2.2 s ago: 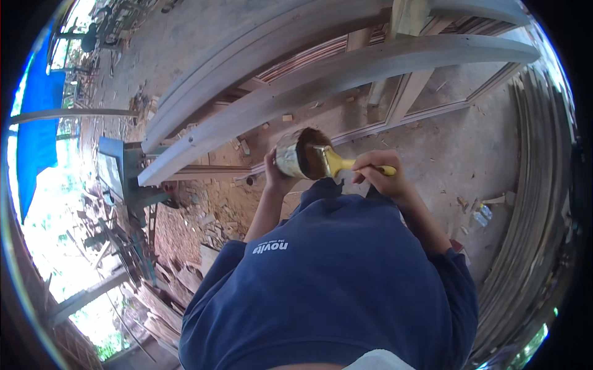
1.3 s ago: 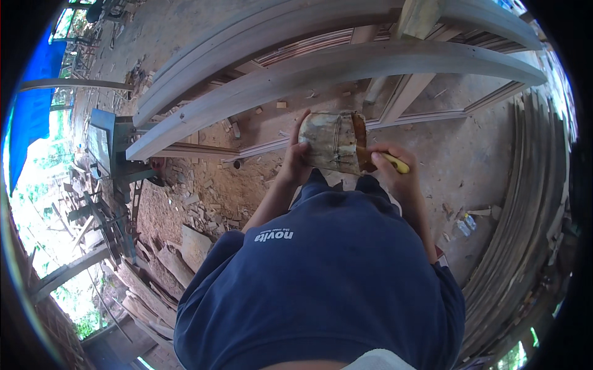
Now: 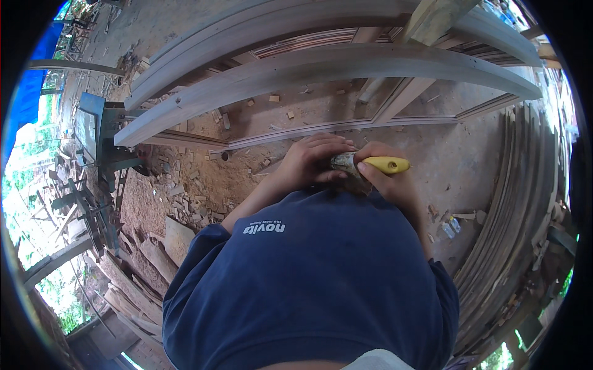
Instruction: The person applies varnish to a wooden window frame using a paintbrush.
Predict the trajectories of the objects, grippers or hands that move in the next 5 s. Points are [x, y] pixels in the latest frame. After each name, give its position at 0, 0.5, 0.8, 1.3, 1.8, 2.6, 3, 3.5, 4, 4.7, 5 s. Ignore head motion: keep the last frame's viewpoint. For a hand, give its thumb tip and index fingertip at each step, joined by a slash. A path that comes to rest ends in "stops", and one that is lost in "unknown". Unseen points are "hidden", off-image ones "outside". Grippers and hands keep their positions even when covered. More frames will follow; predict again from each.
yellow-handled paintbrush: [369, 164] [411, 147] [404, 107] [375, 75] [390, 84] [407, 93] [491, 105] [479, 98] [453, 98] [497, 106] [524, 108]
stained varnish container: [347, 172] [336, 168] [333, 165] [312, 171] [332, 168] [385, 178] [392, 172] [414, 157] [426, 131] [458, 131] [480, 144]
left hand: [344, 179]/[349, 148] [323, 160]/[314, 140] [317, 157]/[302, 138] [288, 158]/[276, 151] [309, 155]/[295, 145] [368, 174]/[367, 157] [381, 165]/[378, 148] [408, 147]/[404, 129] [421, 116]/[417, 100] [457, 101]/[456, 102] [478, 116]/[476, 119]
right hand: [362, 165]/[357, 162] [441, 145]/[438, 139] [434, 117]/[430, 112] [385, 89]/[386, 88] [393, 105]/[398, 98] [411, 110]/[411, 105] [481, 107]/[483, 105] [477, 107]/[476, 104] [456, 115]/[457, 107] [498, 113]/[500, 111] [522, 113]/[524, 113]

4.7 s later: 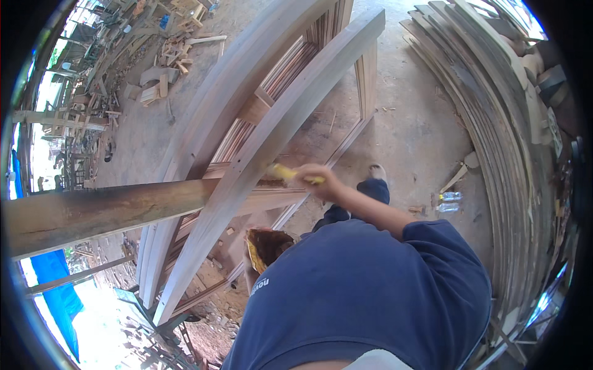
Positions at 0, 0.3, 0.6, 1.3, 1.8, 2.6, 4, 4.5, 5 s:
yellow-handled paintbrush: [290, 174] [348, 91] [347, 85] [385, 39] [405, 25] [390, 35] [340, 249] [345, 263] [345, 244]
stained varnish container: [270, 249] [291, 245] [302, 236] [332, 218] [339, 220] [375, 229] [341, 290] [364, 291] [365, 290]
left hand: [247, 230]/[252, 225] [263, 232]/[270, 228] [272, 222]/[287, 224] [289, 224]/[313, 220] [296, 228]/[326, 221] [331, 260]/[351, 248] [370, 295]/[314, 292] [381, 304]/[342, 287] [381, 307]/[349, 280]
right hand: [300, 176]/[299, 171] [353, 102]/[352, 100] [350, 97]/[351, 97] [387, 47]/[387, 45] [408, 32]/[407, 31] [400, 41]/[399, 41] [333, 263]/[326, 261] [348, 280]/[336, 297] [361, 265]/[356, 274]

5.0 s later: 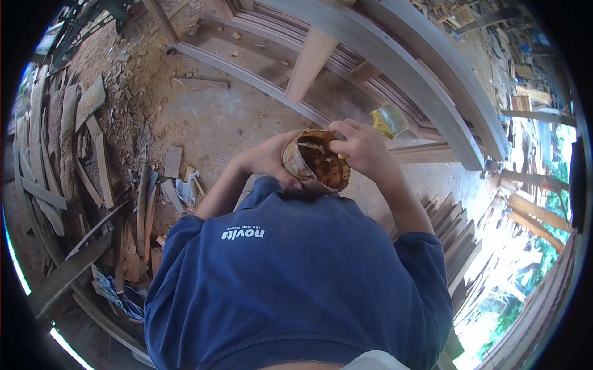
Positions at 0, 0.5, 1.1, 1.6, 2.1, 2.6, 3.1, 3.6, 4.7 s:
yellow-handled paintbrush: [380, 125] [409, 164] [419, 184] [426, 206] [424, 213] [407, 196] [376, 164] [283, 130] [130, 52]
stained varnish container: [316, 162] [337, 170] [377, 189] [388, 194] [396, 203] [379, 198] [332, 190] [238, 171] [101, 82]
left hand: [299, 190]/[319, 139] [319, 192]/[341, 148] [363, 204]/[382, 168] [380, 210]/[390, 173] [389, 222]/[396, 182] [387, 214]/[381, 175] [345, 204]/[327, 166] [237, 185]/[225, 151] [97, 86]/[103, 81]
right hand: [343, 149]/[334, 145] [358, 159]/[359, 151] [388, 185]/[390, 175] [418, 197]/[424, 193] [402, 191]/[409, 183] [381, 178]/[386, 176] [336, 166]/[336, 158] [240, 143]/[236, 138] [113, 79]/[112, 75]

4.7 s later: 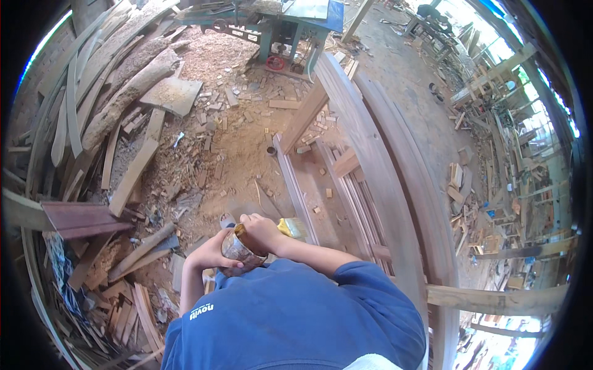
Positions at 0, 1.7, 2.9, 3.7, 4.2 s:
yellow-handled paintbrush: [284, 228] [253, 51] [276, 90] [279, 113] [301, 111]
stained varnish container: [243, 250] [252, 63] [221, 81] [204, 85] [193, 91]
left hand: [243, 268]/[238, 231] [239, 70]/[259, 55] [219, 80]/[227, 77] [209, 80]/[209, 81] [206, 87]/[200, 92]
right hand: [246, 232]/[247, 225] [256, 50]/[256, 55] [269, 92]/[264, 95] [275, 110]/[268, 117] [295, 107]/[294, 114]

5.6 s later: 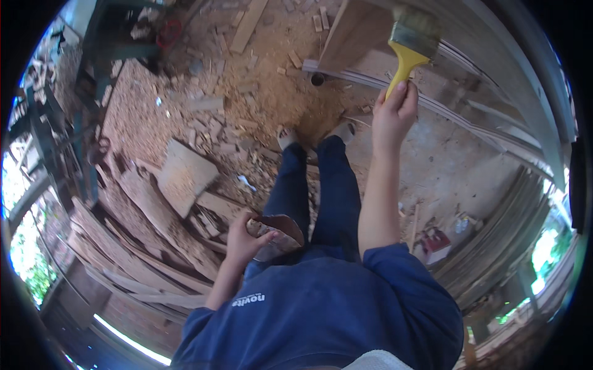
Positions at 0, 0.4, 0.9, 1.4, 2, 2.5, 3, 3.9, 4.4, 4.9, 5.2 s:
yellow-handled paintbrush: [408, 60] [341, 84] [379, 58] [328, 77] [344, 70] [336, 70] [324, 88] [386, 203] [455, 271] [491, 264] [509, 253]
stained varnish container: [276, 238] [262, 245] [278, 244] [268, 240] [267, 232] [270, 235] [273, 226] [312, 227] [439, 263] [487, 260] [503, 247]
left hand: [273, 233]/[257, 224] [259, 243]/[244, 240] [262, 243]/[266, 245] [245, 232]/[254, 226] [250, 218]/[254, 222] [242, 230]/[252, 233] [252, 218]/[261, 219] [319, 218]/[309, 200] [446, 265]/[449, 245] [477, 280]/[498, 246] [498, 257]/[508, 237]
right hand: [394, 80]/[384, 85] [345, 88]/[340, 93] [373, 77]/[363, 80] [331, 80]/[328, 84] [341, 81]/[337, 83] [335, 81]/[331, 83] [327, 91]/[325, 94] [388, 225]/[379, 225] [448, 275]/[442, 269] [482, 268]/[487, 260] [501, 256]/[504, 247]

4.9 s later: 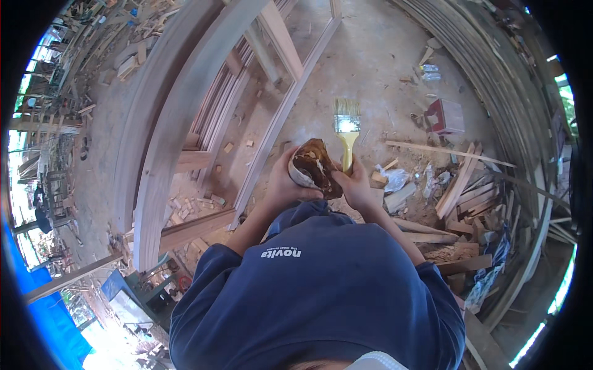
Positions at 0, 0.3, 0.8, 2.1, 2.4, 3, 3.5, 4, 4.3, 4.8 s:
yellow-handled paintbrush: [348, 137] [342, 91] [315, 51] [313, 26] [277, 4] [276, 20] [306, 66] [281, 54] [310, 74] [326, 22]
stained varnish container: [315, 169] [312, 128] [303, 83] [326, 103] [326, 112] [327, 105] [317, 109] [313, 120] [308, 147] [325, 69]
left hand: [323, 201]/[302, 148] [319, 142]/[301, 117] [307, 88]/[288, 83] [298, 91]/[312, 103] [298, 102]/[317, 111] [307, 96]/[312, 111] [301, 99]/[305, 117] [303, 109]/[302, 129] [299, 137]/[298, 152] [319, 58]/[318, 66]
right hand: [334, 171]/[337, 149] [329, 124]/[331, 107] [320, 68]/[320, 66] [321, 20]/[325, 26] [290, 6]/[288, 11] [292, 20]/[289, 23] [311, 65]/[313, 70] [293, 58]/[293, 57] [311, 76]/[312, 79] [338, 25]/[337, 29]

